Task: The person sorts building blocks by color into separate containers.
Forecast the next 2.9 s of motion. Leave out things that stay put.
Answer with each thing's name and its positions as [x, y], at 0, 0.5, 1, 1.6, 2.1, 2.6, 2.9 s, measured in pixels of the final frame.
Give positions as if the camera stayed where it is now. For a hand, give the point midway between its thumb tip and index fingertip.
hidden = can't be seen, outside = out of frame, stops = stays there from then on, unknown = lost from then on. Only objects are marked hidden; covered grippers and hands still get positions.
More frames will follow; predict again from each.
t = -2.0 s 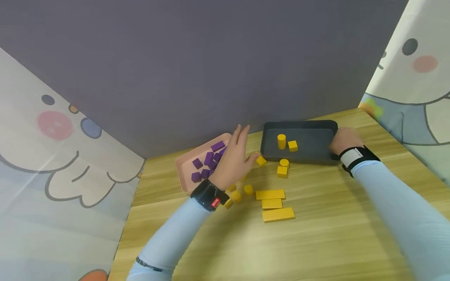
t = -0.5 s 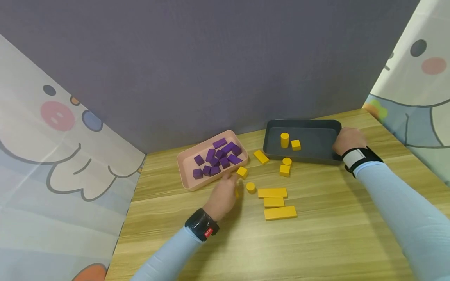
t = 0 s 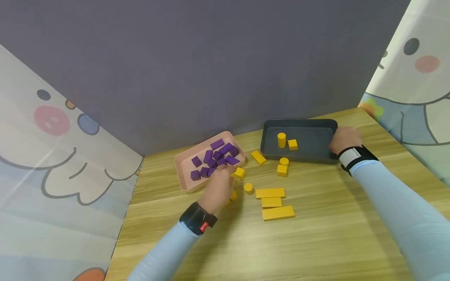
long yellow cylinder: hidden [255, 156] [277, 144] [284, 143] [292, 142] stops
left hand: [234, 178] [259, 153] [281, 143] [288, 143] [297, 140] [293, 144] [293, 144]

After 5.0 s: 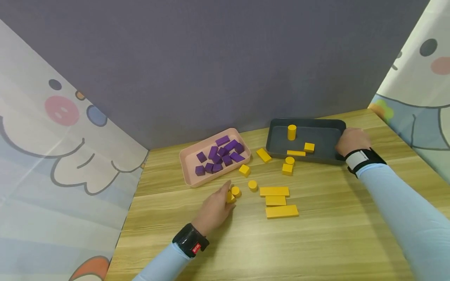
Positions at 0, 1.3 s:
yellow cube: [230, 198] [260, 151]
left hand: [233, 195] [263, 152]

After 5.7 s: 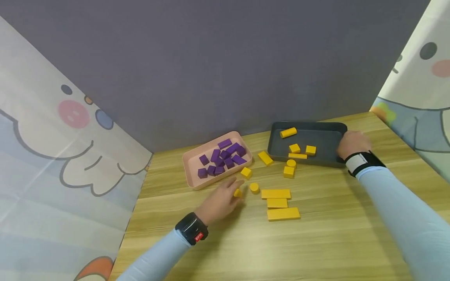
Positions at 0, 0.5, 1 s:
short yellow cylinder: [238, 193] [237, 197] [241, 171]
left hand: [243, 194] [239, 203] [245, 175]

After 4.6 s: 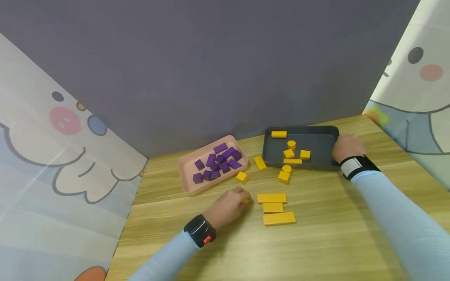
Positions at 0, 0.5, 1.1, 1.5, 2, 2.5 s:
short yellow cylinder: [246, 201] [251, 164] [269, 136] [278, 140] [281, 143] [282, 145]
left hand: [250, 205] [257, 169] [276, 138] [282, 139] [285, 144] [285, 144]

